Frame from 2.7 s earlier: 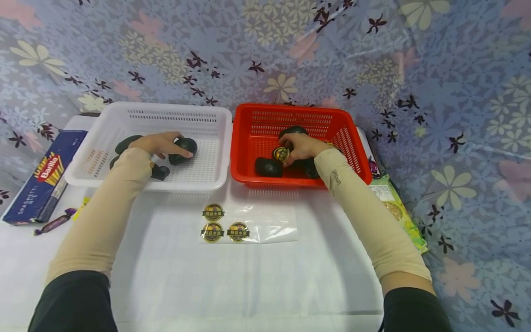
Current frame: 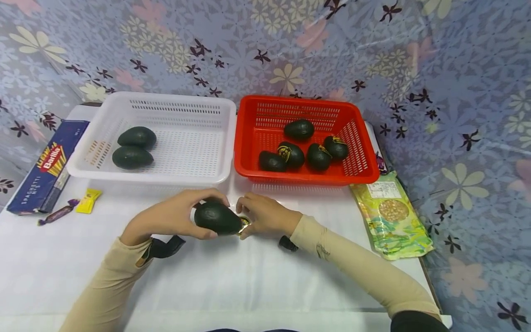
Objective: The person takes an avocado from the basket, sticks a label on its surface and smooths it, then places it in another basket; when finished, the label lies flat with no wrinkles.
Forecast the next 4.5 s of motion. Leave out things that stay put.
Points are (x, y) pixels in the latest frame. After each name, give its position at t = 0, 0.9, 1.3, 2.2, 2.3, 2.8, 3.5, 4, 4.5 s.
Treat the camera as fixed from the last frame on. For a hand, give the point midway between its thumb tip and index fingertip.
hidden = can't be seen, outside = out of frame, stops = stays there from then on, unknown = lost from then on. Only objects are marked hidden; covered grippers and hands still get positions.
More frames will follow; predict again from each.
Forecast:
dark green avocado: (217, 218) (214, 227) (216, 220) (215, 219) (215, 219) (215, 218) (214, 218) (218, 217) (226, 198)
round black and gold label: (242, 224) (240, 224) (239, 223) (240, 223) (240, 223) (240, 224) (244, 225) (248, 212) (250, 186)
left hand: (229, 220) (225, 232) (228, 223) (227, 222) (228, 222) (227, 222) (227, 220) (234, 209) (239, 196)
right hand: (247, 225) (247, 226) (246, 226) (246, 226) (246, 226) (247, 228) (252, 226) (249, 210) (259, 182)

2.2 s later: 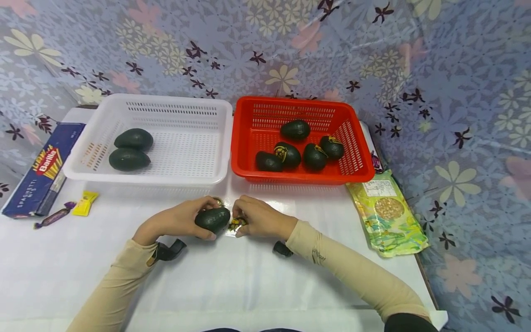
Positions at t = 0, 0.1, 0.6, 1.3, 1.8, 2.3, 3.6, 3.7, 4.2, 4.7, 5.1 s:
dark green avocado: (212, 219) (212, 219) (212, 219) (212, 218) (216, 217) (223, 198) (230, 196) stops
round black and gold label: (237, 223) (237, 223) (238, 224) (242, 225) (245, 212) (247, 186) (240, 199) (240, 199) (239, 200) (235, 200) (234, 203)
left hand: (225, 222) (225, 222) (225, 222) (224, 221) (231, 209) (236, 196) (246, 194) (246, 194) (246, 195) (247, 187) (248, 188)
right hand: (244, 226) (244, 226) (244, 228) (249, 225) (246, 209) (256, 182) (251, 187) (250, 187) (249, 190) (249, 193) (251, 196)

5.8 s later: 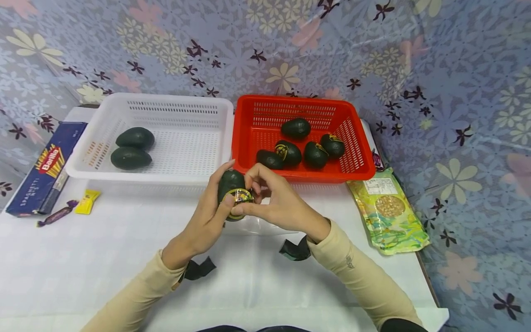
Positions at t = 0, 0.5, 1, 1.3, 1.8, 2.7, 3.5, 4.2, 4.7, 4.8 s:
dark green avocado: (232, 195) (232, 198) (232, 206) (233, 204) (236, 189) (248, 138) (269, 126) (265, 136) stops
round black and gold label: (239, 202) (233, 209) (230, 214) (231, 209) (236, 196) (255, 139) (268, 125) (262, 134) stops
left hand: (243, 179) (237, 180) (237, 182) (237, 178) (239, 167) (234, 121) (169, 111) (159, 154) (155, 163) (156, 163)
right hand: (249, 200) (252, 202) (258, 203) (256, 203) (260, 180) (253, 138) (272, 127) (268, 137) stops

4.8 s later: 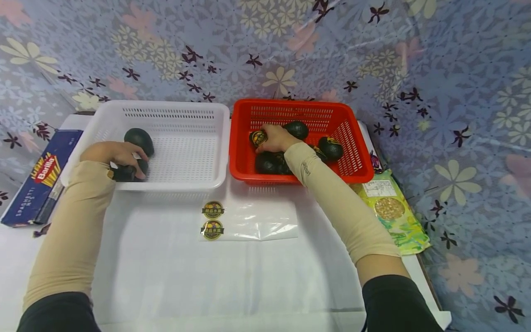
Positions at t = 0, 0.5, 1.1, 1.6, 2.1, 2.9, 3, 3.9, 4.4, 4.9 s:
dark green avocado: (132, 166) (134, 165) (142, 151) (146, 202) (168, 221) (180, 219) stops
left hand: (152, 169) (155, 164) (167, 140) (186, 187) (201, 214) (206, 221) stops
right hand: (265, 140) (263, 140) (259, 137) (239, 183) (231, 222) (213, 229) (213, 229) (214, 229) (214, 229) (216, 232)

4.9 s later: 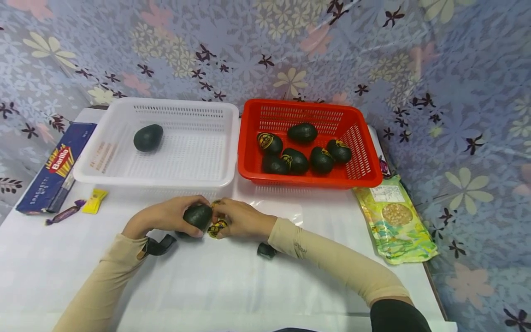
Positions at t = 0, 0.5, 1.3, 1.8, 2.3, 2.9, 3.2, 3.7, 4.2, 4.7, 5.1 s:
dark green avocado: (195, 219) (196, 219) (202, 210) (220, 219) (239, 215) (235, 208) (235, 209) (236, 209) (239, 209) (238, 213) (239, 218)
round black and gold label: (217, 228) (219, 227) (228, 217) (243, 204) (247, 208) (249, 208) (247, 210) (241, 214) (242, 214) (241, 219) (240, 223)
left hand: (213, 221) (214, 222) (220, 202) (237, 212) (255, 211) (254, 204) (254, 205) (254, 202) (247, 190) (247, 193) (250, 195)
right hand: (223, 230) (224, 229) (231, 211) (247, 193) (253, 197) (254, 198) (254, 199) (252, 200) (255, 199) (258, 205) (263, 212)

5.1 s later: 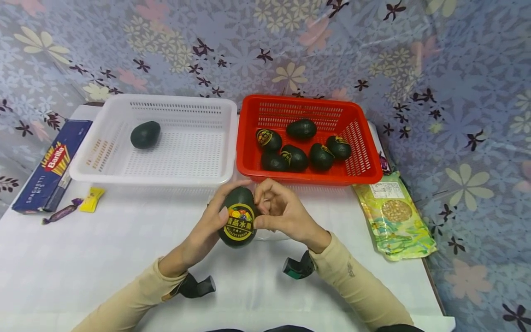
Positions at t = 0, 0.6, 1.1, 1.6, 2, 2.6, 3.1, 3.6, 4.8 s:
dark green avocado: (237, 217) (239, 181) (254, 153) (291, 114) (298, 125) (296, 134) (291, 139) (291, 141) (296, 141)
dark green avocado: (145, 135) (145, 135) (145, 135) (145, 135) (145, 135) (145, 135) (149, 147) (154, 149) (178, 133)
round black and gold label: (239, 222) (244, 184) (265, 158) (296, 113) (300, 120) (296, 131) (291, 136) (290, 138) (300, 136)
left hand: (248, 193) (244, 164) (259, 141) (225, 98) (186, 100) (166, 126) (165, 139) (174, 147) (194, 134)
right hand: (262, 211) (256, 181) (260, 154) (291, 117) (300, 126) (299, 136) (294, 140) stops

